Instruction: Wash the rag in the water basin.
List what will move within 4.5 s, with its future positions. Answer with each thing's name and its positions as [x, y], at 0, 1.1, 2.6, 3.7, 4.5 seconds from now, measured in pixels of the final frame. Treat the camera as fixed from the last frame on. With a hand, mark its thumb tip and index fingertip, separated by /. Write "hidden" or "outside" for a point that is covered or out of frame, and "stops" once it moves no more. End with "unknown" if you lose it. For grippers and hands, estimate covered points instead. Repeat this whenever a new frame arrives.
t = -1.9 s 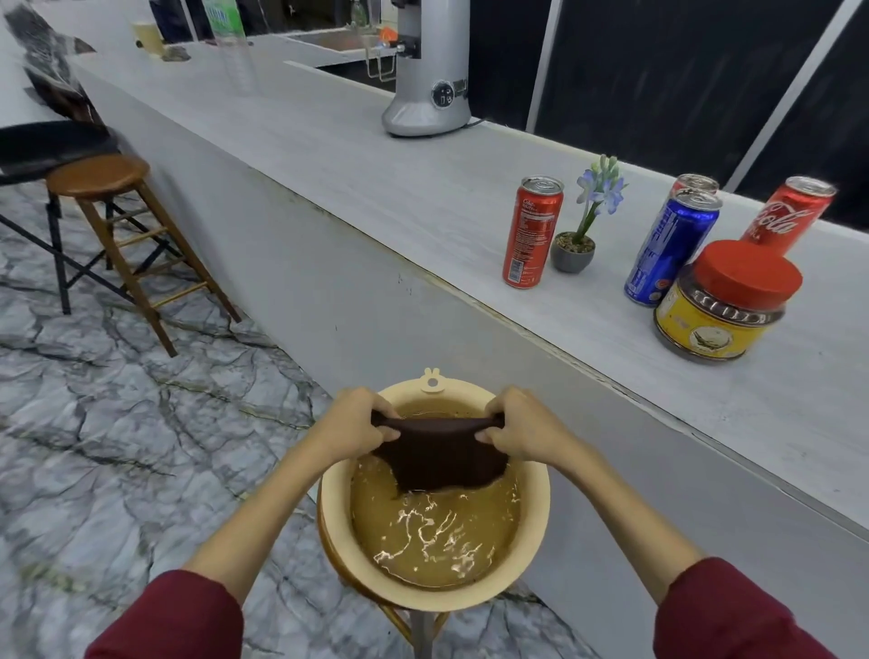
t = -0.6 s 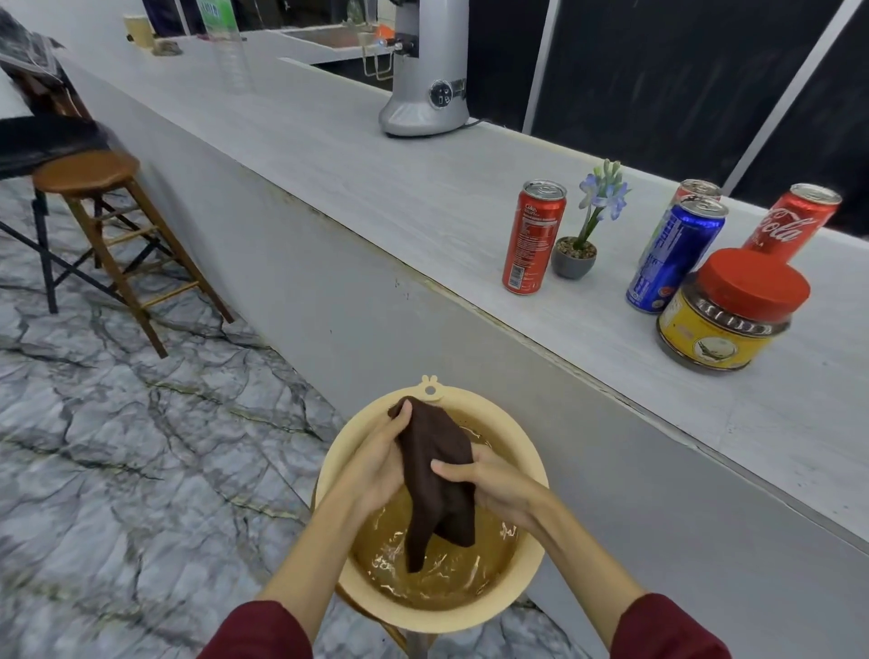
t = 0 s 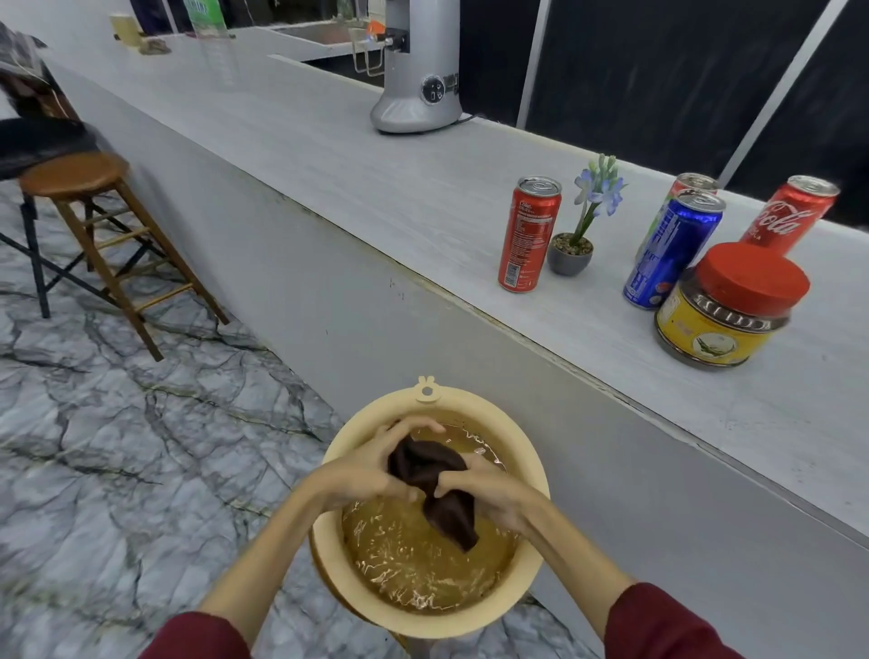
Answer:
dark brown rag: [432, 482] [438, 484] [428, 458] [440, 449] [433, 458]
left hand: [411, 496]/[442, 433] [421, 504]/[426, 487] [405, 468]/[397, 465] [432, 424]/[418, 452] [450, 467]/[424, 471]
right hand: [430, 495]/[418, 481] [442, 506]/[451, 498] [435, 479]/[458, 470] [446, 475]/[453, 470] [443, 471]/[451, 472]

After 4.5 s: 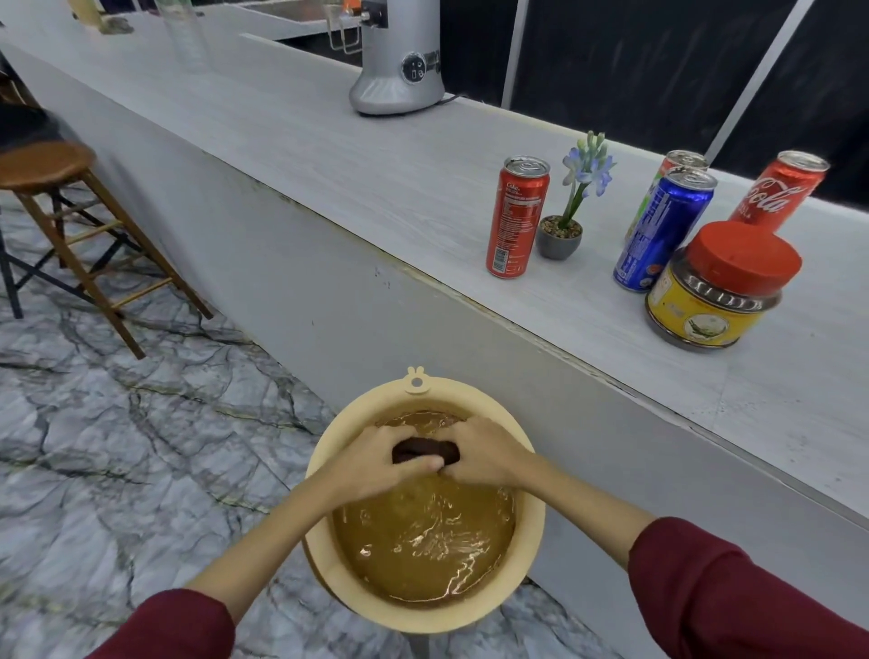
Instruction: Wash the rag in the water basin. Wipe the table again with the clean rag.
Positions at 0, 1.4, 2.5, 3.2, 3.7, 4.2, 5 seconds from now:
dark brown rag: [425, 451] [442, 425] [860, 439] [794, 414] [791, 393] outside [850, 344]
left hand: [443, 459]/[416, 465] [429, 432]/[441, 373] outside/[847, 345] [696, 382]/[705, 364] [712, 376]/[729, 354] [820, 372]/[867, 341] [818, 323]/[807, 296]
right hand: [435, 464]/[444, 464] [447, 438]/[448, 434] outside [769, 386]/[784, 363] [762, 365]/[787, 341] outside [825, 323]/[840, 299]

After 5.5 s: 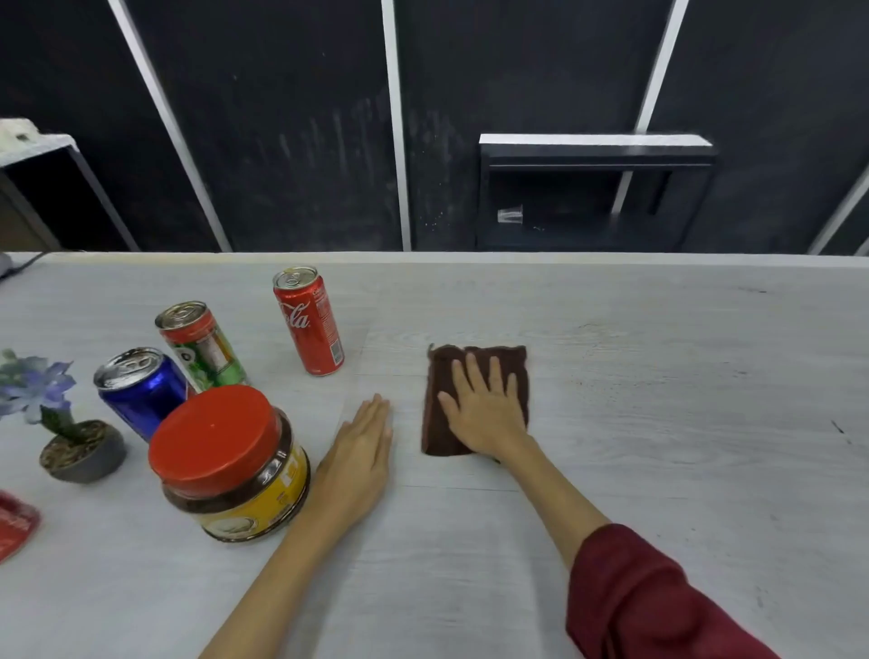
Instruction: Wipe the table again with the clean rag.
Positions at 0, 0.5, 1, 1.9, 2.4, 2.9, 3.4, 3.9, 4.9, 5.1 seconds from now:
dark brown rag: [475, 399] [578, 424] [594, 578] [738, 504] [608, 440] [686, 426] [551, 399] [569, 378] [496, 593] [664, 603]
left hand: [389, 424]/[385, 390] [427, 417]/[426, 383] [444, 483]/[441, 437] [494, 503]/[473, 449] [475, 475]/[463, 427] [471, 448]/[458, 407] [464, 422]/[455, 387] [457, 428]/[448, 392] [374, 521]/[378, 471] [427, 523]/[427, 469]
right hand: [442, 393]/[456, 358] [544, 410]/[557, 374] [566, 560]/[560, 531] [688, 491]/[702, 439] [568, 432]/[580, 386] [645, 415]/[652, 379] [523, 397]/[518, 359] [538, 372]/[541, 341] [456, 603]/[472, 497] [629, 608]/[629, 499]

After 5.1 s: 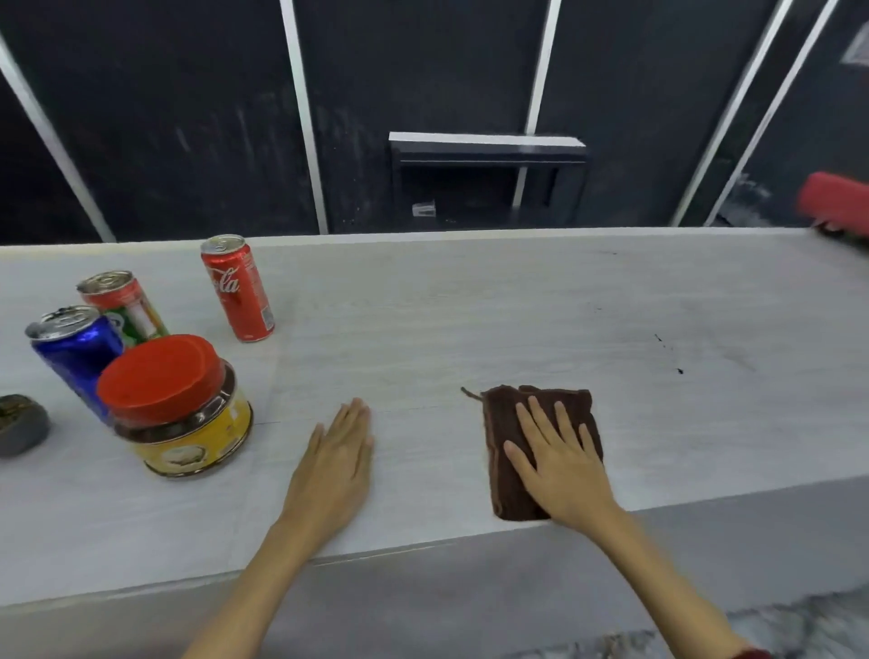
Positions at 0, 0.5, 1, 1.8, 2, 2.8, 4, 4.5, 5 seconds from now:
dark brown rag: [543, 451] [731, 431] [674, 382] [674, 274] [628, 268] [520, 276] [500, 308] [381, 371] [477, 365]
left hand: [366, 433]/[363, 396] [517, 387]/[503, 358] [541, 363]/[522, 339] [523, 306]/[510, 289] [519, 298]/[508, 282] [500, 302]/[486, 285] [427, 352]/[415, 325] [323, 412]/[302, 382] [391, 389]/[369, 364]
right hand: [515, 447]/[521, 395] [696, 414]/[705, 383] [670, 378]/[633, 346] [657, 265]/[655, 255] [613, 261]/[607, 248] [513, 271]/[495, 261] [478, 304]/[469, 287] [364, 378]/[337, 360] [459, 367]/[433, 345]

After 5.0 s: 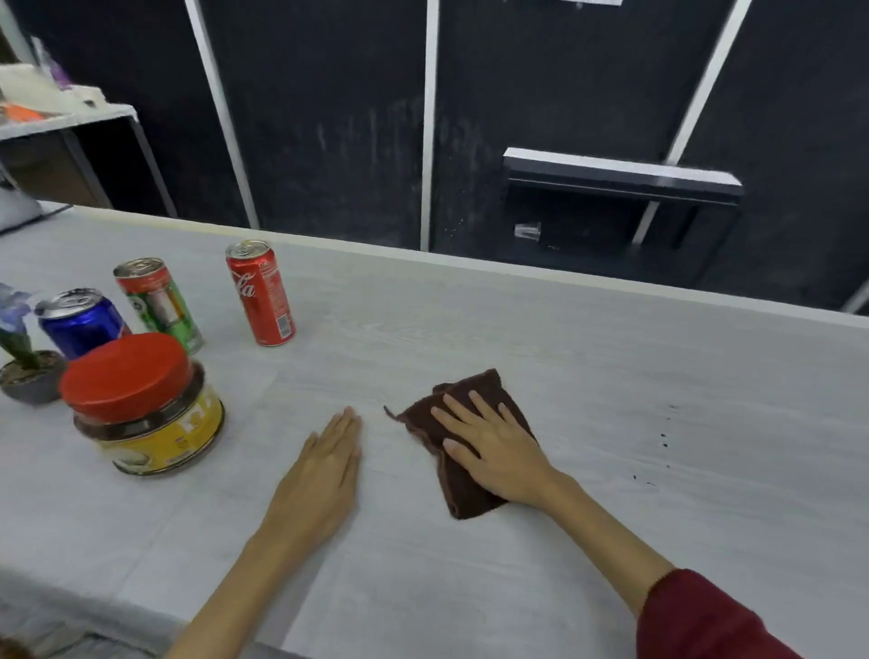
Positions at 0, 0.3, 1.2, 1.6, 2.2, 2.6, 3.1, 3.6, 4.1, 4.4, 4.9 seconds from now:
dark brown rag: [471, 442] [666, 553] [684, 486] [855, 467] [596, 386] [776, 493] [547, 461] [613, 562] [443, 458] [492, 592] [580, 595]
left hand: [355, 445]/[354, 403] [453, 427]/[454, 390] [497, 420]/[501, 386] [506, 410]/[508, 379] [476, 422]/[478, 389] [463, 451]/[466, 415] [364, 469]/[378, 431] [318, 484]/[338, 442] [278, 486]/[301, 443] [264, 489]/[293, 446] [302, 472]/[327, 432]
right hand: [442, 441]/[433, 401] [653, 545]/[621, 487] [679, 480]/[642, 433] [825, 437]/[834, 419] [576, 381]/[559, 357] [736, 475]/[718, 440] [518, 444]/[525, 408] [584, 524]/[584, 481] [410, 430]/[410, 409] [458, 553]/[459, 504] [567, 552]/[581, 510]

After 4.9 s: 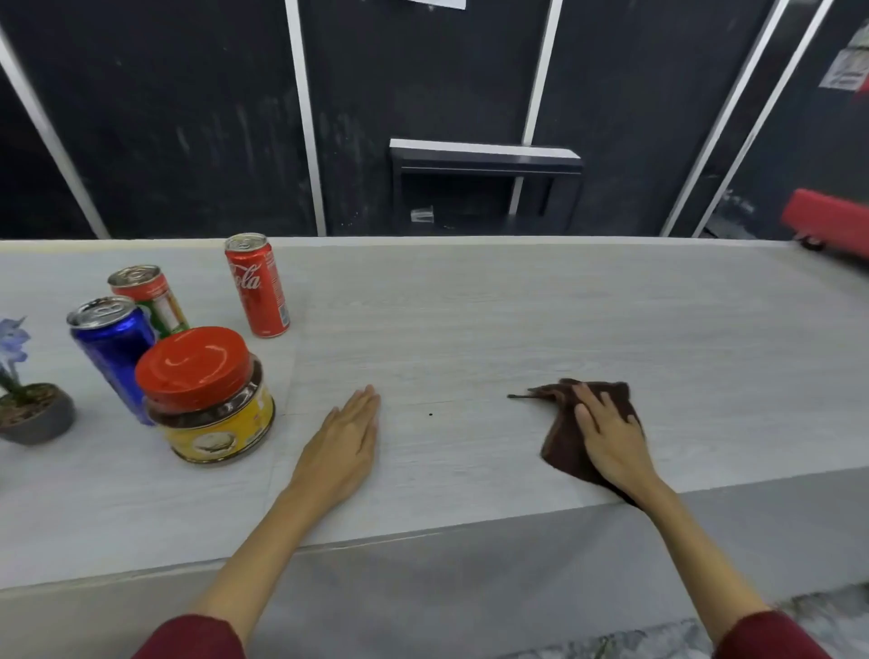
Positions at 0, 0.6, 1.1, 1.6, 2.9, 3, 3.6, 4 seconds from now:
dark brown rag: [592, 432] [641, 384] [478, 379] [494, 428] [316, 472] [320, 480] [297, 456] [295, 471]
jar with red lid and yellow label: [206, 395] [206, 395] [206, 395] [206, 395] [206, 395] [206, 395] [206, 395] [184, 396]
left hand: [372, 416]/[375, 383] [380, 408]/[380, 376] [353, 422]/[354, 390] [316, 450]/[320, 414] [230, 528]/[243, 469] [231, 526]/[243, 467] [213, 515]/[218, 463] outside
right hand: [579, 407]/[575, 382] [623, 363]/[627, 346] [454, 369]/[451, 345] [465, 419]/[459, 385] [259, 487]/[264, 442] [269, 495]/[269, 451] [236, 469]/[257, 422] [91, 432]/[188, 317]

